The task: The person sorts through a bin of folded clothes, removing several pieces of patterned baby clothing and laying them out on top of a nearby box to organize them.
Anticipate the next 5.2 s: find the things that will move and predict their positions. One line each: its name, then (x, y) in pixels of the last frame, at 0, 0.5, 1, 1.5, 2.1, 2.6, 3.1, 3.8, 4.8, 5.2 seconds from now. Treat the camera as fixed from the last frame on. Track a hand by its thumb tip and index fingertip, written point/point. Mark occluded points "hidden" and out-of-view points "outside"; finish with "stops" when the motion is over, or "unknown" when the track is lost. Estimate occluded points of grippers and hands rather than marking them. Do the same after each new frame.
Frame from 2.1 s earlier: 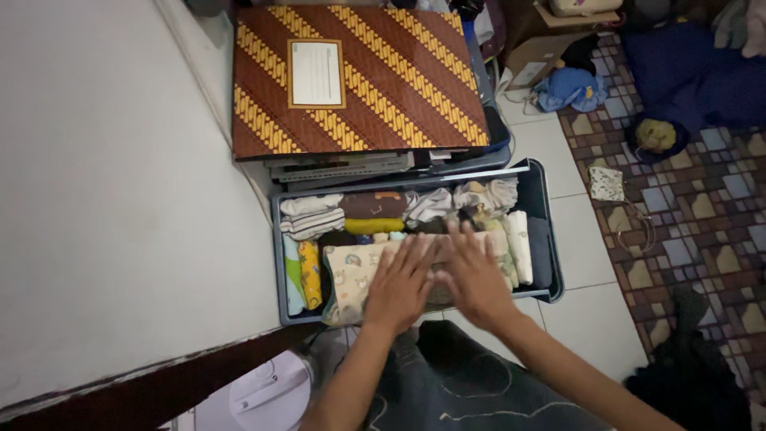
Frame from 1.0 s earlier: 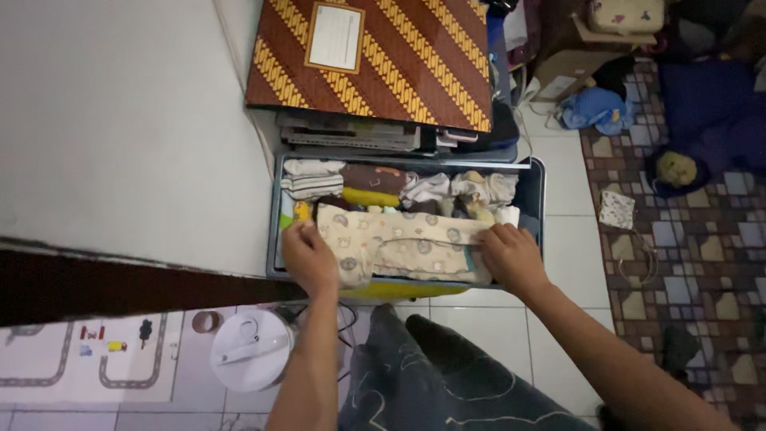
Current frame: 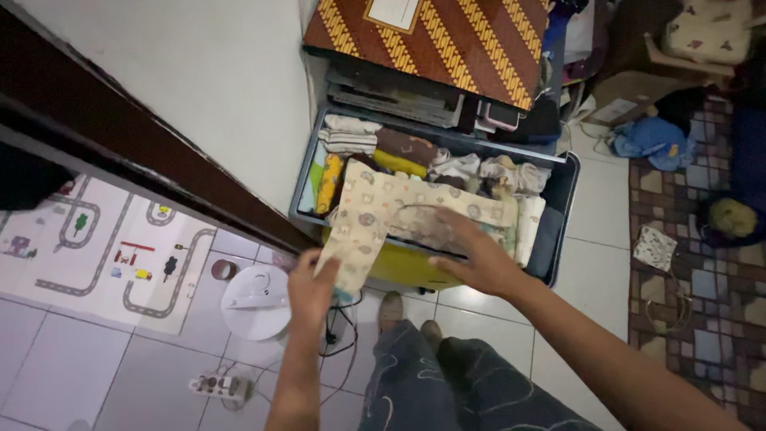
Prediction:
cream animal-print baby garment: (413, 213) (421, 208) (418, 205) (411, 204) (418, 206) (419, 205) (419, 199) (385, 193) (369, 188) (399, 203)
left hand: (335, 260)/(328, 257) (390, 201)/(397, 179) (371, 168)/(377, 169) (447, 224)/(463, 195) (460, 228)/(479, 199) (460, 244)/(479, 200) (481, 246)/(471, 194) (379, 199)/(381, 192) (365, 193)/(353, 193) (382, 203)/(369, 196)
right hand: (434, 264)/(438, 212) (453, 220)/(447, 209) (484, 217)/(488, 219) (505, 218)/(515, 225) (498, 223)/(504, 235) (488, 223)/(505, 225) (491, 209)/(499, 202) (409, 181)/(403, 173) (391, 178)/(396, 186) (418, 206)/(431, 179)

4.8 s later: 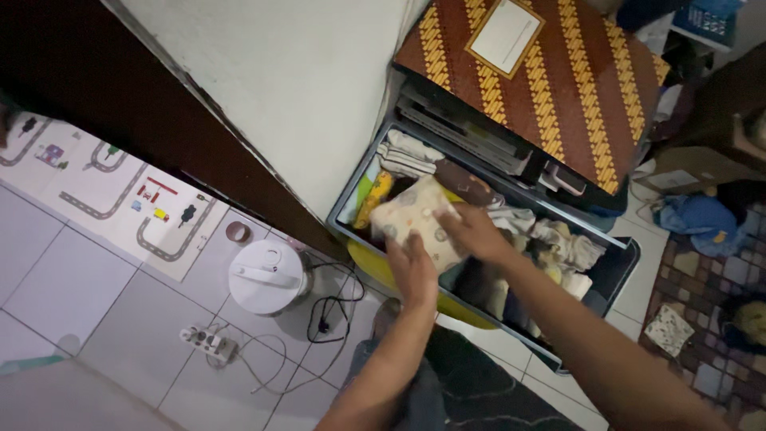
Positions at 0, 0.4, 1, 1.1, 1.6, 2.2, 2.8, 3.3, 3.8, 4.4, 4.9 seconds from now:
cream animal-print baby garment: (418, 223) (446, 249) (447, 243) (447, 244) (443, 242) (438, 252) (443, 243) (441, 261) (424, 245) (442, 244) (524, 262)
left hand: (416, 233)/(400, 224) (428, 244)/(415, 231) (431, 220)/(415, 220) (429, 219)/(415, 214) (420, 231)/(406, 224) (420, 285)/(401, 258) (428, 253)/(411, 244) (426, 245)/(413, 234) (402, 222)/(409, 204) (443, 216)/(435, 199) (523, 230)/(520, 212)
right hand: (443, 218)/(443, 224) (466, 259)/(487, 233) (450, 268)/(457, 235) (446, 272)/(456, 235) (440, 270)/(455, 232) (436, 274)/(425, 225) (441, 274)/(441, 225) (458, 262)/(474, 247) (444, 244)/(449, 247) (465, 234)/(471, 232) (535, 250)/(530, 239)

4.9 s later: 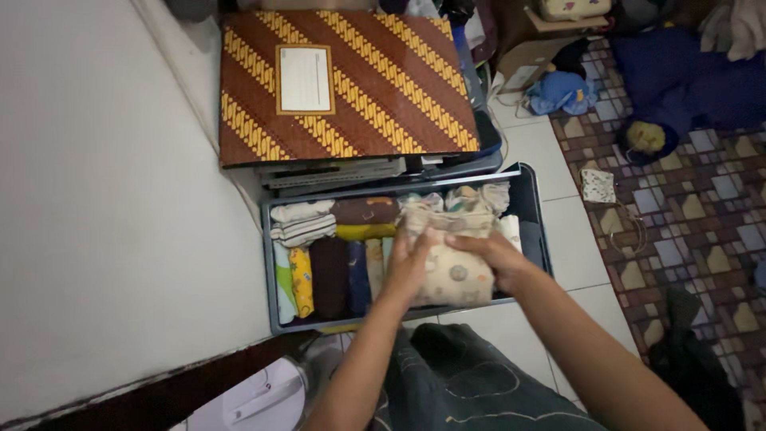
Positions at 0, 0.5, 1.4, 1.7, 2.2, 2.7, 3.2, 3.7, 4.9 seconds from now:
cream animal-print baby garment: (450, 254) (587, 217) (542, 216) (541, 203) (532, 195) (535, 190) (532, 190) (536, 188) (539, 236)
left hand: (430, 230)/(420, 210) (494, 280)/(488, 272) (462, 279)/(461, 264) (485, 262)/(461, 256) (475, 282)/(463, 254) (511, 262)/(484, 253) (486, 268)/(479, 247) (553, 263)/(537, 229) (540, 260)/(523, 222)
right hand: (450, 241)/(443, 229) (586, 208)/(572, 198) (540, 209)/(508, 204) (540, 187)/(516, 191) (535, 178)/(515, 189) (542, 172)/(517, 182) (536, 173)/(516, 185) (543, 169)/(517, 178) (543, 229)/(538, 194)

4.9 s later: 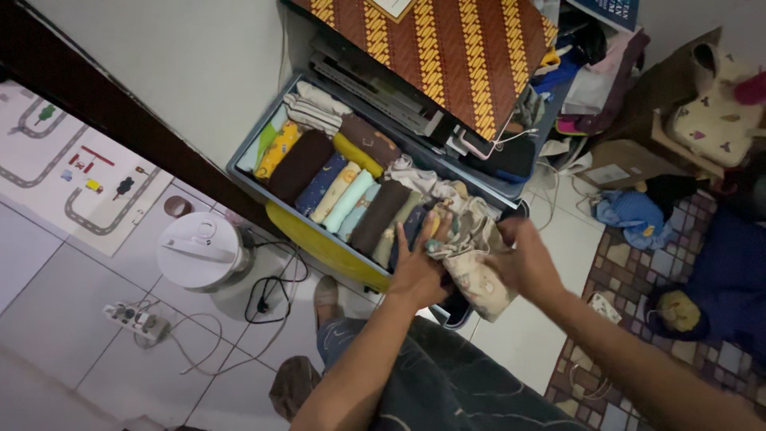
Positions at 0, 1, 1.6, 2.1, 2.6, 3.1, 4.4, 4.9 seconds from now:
cream animal-print baby garment: (475, 263) (478, 282) (502, 263) (492, 276) (457, 287) (439, 256) outside outside
bunch of white cloths: (413, 177) (413, 177) (416, 174) (421, 193) (419, 204) (392, 162) (391, 182) (387, 201)
left hand: (457, 281)/(467, 237) (460, 284)/(471, 240) (409, 193)/(410, 175) (415, 186)/(416, 183) (413, 193)/(411, 199) (392, 173)/(398, 193) (372, 3)/outside (367, 200)/(370, 178)
right hand: (483, 260)/(502, 227) (499, 296)/(481, 270) (511, 265)/(507, 241) (505, 274)/(494, 264) (476, 274)/(461, 269) (446, 247)/(449, 230) (407, 200)/(403, 179) (402, 206)/(404, 207)

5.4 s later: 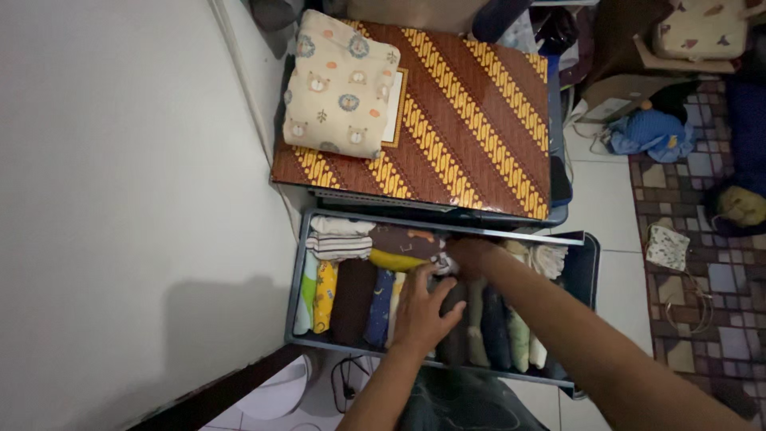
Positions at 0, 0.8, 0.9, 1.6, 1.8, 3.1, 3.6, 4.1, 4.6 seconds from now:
bunch of white cloths: (445, 261) (460, 261) (470, 265) outside (434, 47) (461, 42) stops
cream and tan baby socks: (517, 251) (517, 251) (517, 251) (517, 251) (517, 251) (542, 262) (533, 257) (540, 261) (530, 264)
left hand: (461, 306)/(452, 280) (465, 312)/(433, 253) (466, 311)/(432, 252) (441, 215)/(451, 198) (426, 206)/(429, 176) (548, 277)/(526, 247) (539, 276)/(529, 258) (544, 262)/(531, 246) (532, 251)/(526, 252)
right hand: (464, 271)/(456, 250) (486, 273)/(469, 250) (483, 296)/(460, 253) (486, 44)/outside (459, 78)/(448, 3) (573, 279)/(571, 250) (572, 267)/(574, 247) (596, 282)/(584, 264) (580, 288)/(561, 265)

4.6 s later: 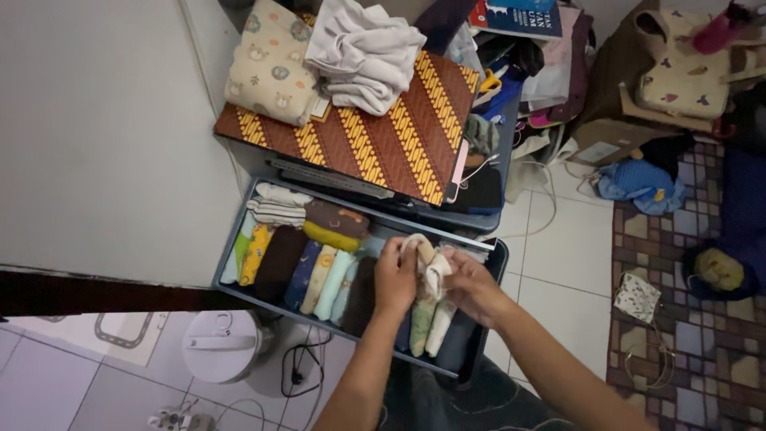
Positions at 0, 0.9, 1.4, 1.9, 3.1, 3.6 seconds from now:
cream and tan baby socks: (429, 263) (438, 253) (407, 256) (294, 239) (277, 235) (277, 235)
bunch of pale gray baby socks: (468, 254) (468, 254) (468, 254) (468, 254) (440, 264) (445, 264)
left hand: (415, 244)/(414, 247) (439, 257)/(437, 240) (391, 258)/(396, 245) (289, 246)/(274, 226) (424, 272)/(421, 254) (424, 270)/(430, 244)
right hand: (444, 280)/(434, 259) (438, 258)/(438, 255) (409, 264)/(417, 258) (332, 277)/(326, 253) (433, 286)/(471, 260) (450, 283)/(468, 264)

